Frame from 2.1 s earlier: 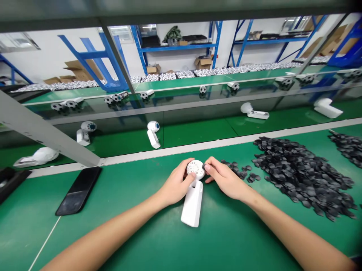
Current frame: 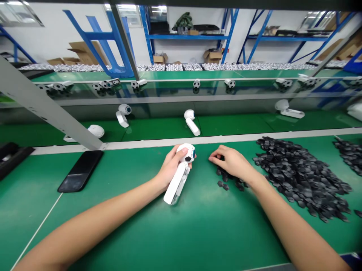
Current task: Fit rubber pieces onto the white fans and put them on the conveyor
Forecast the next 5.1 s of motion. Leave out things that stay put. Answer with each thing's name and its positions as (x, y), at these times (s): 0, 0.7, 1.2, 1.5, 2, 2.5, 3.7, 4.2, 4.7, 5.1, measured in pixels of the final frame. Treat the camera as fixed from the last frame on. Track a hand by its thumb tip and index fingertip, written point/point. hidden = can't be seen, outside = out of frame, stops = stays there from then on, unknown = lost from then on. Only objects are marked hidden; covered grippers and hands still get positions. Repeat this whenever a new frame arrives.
white handheld fan: (180, 173) (188, 155) (194, 163) (196, 167) (197, 173) (193, 160) (192, 161) (192, 162) stops
left hand: (189, 148)/(189, 150) (197, 159)/(192, 141) (209, 181)/(197, 149) (210, 186)/(201, 153) (207, 187)/(198, 160) (201, 176)/(198, 154) (199, 182)/(199, 157) (206, 184)/(198, 159) (200, 179)/(198, 160) (201, 181)/(196, 160)
right hand: (211, 158)/(212, 160) (209, 164)/(202, 161) (199, 172)/(205, 178) (200, 175)/(201, 151) (216, 171)/(210, 170) (221, 185)/(223, 185) (199, 179)/(205, 182) (197, 180)/(206, 175) (228, 189)/(232, 187) (225, 192)/(232, 192)

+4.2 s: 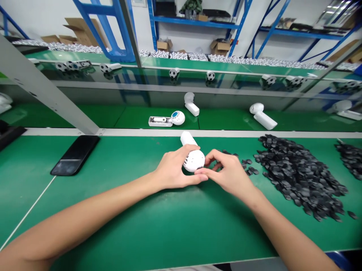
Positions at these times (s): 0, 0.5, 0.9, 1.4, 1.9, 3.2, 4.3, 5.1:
white handheld fan: (192, 154) (189, 154) (189, 155) (186, 145) (185, 143) (192, 145) (187, 140) (195, 147)
left hand: (205, 176)/(199, 150) (200, 171)/(198, 152) (201, 173)/(197, 152) (198, 167)/(194, 145) (197, 169)/(193, 149) (202, 172)/(200, 160) (195, 163)/(184, 131) (195, 168)/(198, 152)
right hand: (197, 171)/(206, 168) (227, 183)/(231, 182) (223, 186)/(230, 186) (226, 184)/(227, 182) (223, 187)/(220, 188) (194, 165)/(200, 173) (211, 152)/(211, 153) (195, 165)/(199, 165)

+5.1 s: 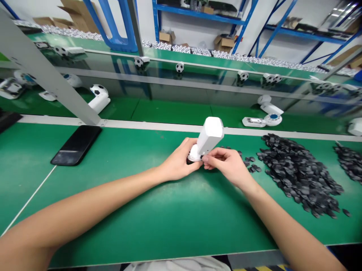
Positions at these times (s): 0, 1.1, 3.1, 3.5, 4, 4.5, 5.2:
white handheld fan: (205, 141) (195, 137) (283, 111) stops
white handheld fan: (67, 84) (67, 84) hidden (232, 87) (200, 166) (194, 166) (193, 171)
right hand: (202, 160)/(205, 160) (206, 161)/(203, 159) (223, 147)/(216, 149) (221, 149)/(216, 150) (207, 154)/(208, 157) (203, 156)/(205, 159) (224, 144)/(218, 143)

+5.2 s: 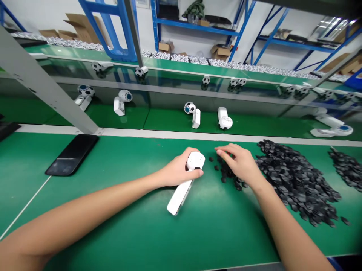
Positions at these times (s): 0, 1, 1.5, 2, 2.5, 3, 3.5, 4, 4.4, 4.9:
white handheld fan: (186, 181) (197, 164) (197, 163) (203, 172) (199, 171) (193, 160) (195, 157) (194, 158) (195, 161) (191, 156)
left hand: (203, 173)/(201, 157) (201, 178)/(202, 150) (215, 183)/(202, 152) (214, 189)/(203, 159) (206, 188)/(206, 156) (197, 176)/(199, 151) (199, 179)/(200, 151) (210, 185)/(201, 152) (208, 188)/(203, 156) (199, 174)/(194, 152)
right hand: (219, 152)/(214, 151) (206, 172)/(209, 176) (204, 171)/(209, 162) (217, 158)/(211, 156) (219, 166)/(216, 167) (204, 177)/(206, 181) (201, 175)/(206, 179) (198, 172)/(200, 151) (196, 176)/(199, 158) (225, 151)/(219, 150)

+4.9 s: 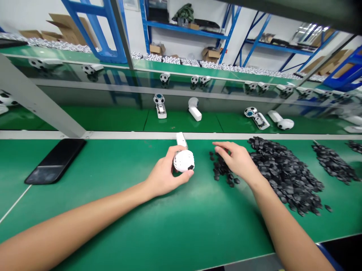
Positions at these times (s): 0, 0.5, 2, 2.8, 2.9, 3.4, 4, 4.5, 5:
white handheld fan: (183, 156) (179, 151) (181, 146) (186, 147) (190, 149) (194, 157) (154, 101) (178, 113) (178, 113)
white handheld fan: hidden hidden hidden hidden hidden (57, 102) (57, 102) (77, 87) (95, 74)
left hand: (192, 173)/(186, 152) (191, 170)/(189, 150) (189, 167)/(190, 162) (189, 172)/(189, 155) (189, 173)/(191, 156) (191, 177)/(194, 162) (160, 120)/(155, 117) (126, 97)/(123, 93) (119, 76)/(119, 74)
right hand: (217, 149)/(211, 148) (211, 153)/(211, 155) (206, 155)/(200, 159) (191, 164)/(194, 168) (189, 166)/(193, 170) (187, 171)/(188, 173) (219, 147)/(213, 146) (227, 146)/(222, 147) (215, 152)/(217, 155)

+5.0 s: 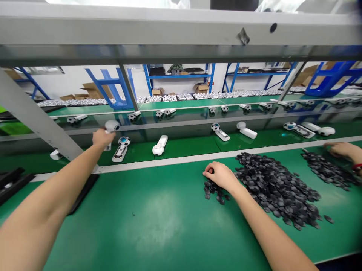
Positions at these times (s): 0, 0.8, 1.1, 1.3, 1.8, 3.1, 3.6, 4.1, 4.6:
white handheld fan: (111, 130) (170, 190) (169, 189) (168, 190) (170, 192) (174, 200) (172, 200) (173, 176) (177, 177)
small black rubber piece: hidden hidden hidden hidden (185, 182) (186, 190) (183, 188) hidden hidden
left hand: (126, 125)/(126, 123) (178, 170)/(179, 169) (178, 170)/(179, 170) (178, 170)/(180, 170) (181, 171)/(182, 172) (188, 194)/(187, 179) (186, 192)/(186, 177) (180, 187)/(177, 164) (190, 194)/(183, 167)
right hand: (205, 172)/(207, 174) (189, 179)/(188, 183) (191, 180)/(184, 175) (188, 181)/(184, 179) (185, 184)/(186, 186) (198, 178)/(193, 174) (221, 185)/(225, 186) (184, 181)/(187, 183) (180, 184)/(194, 185)

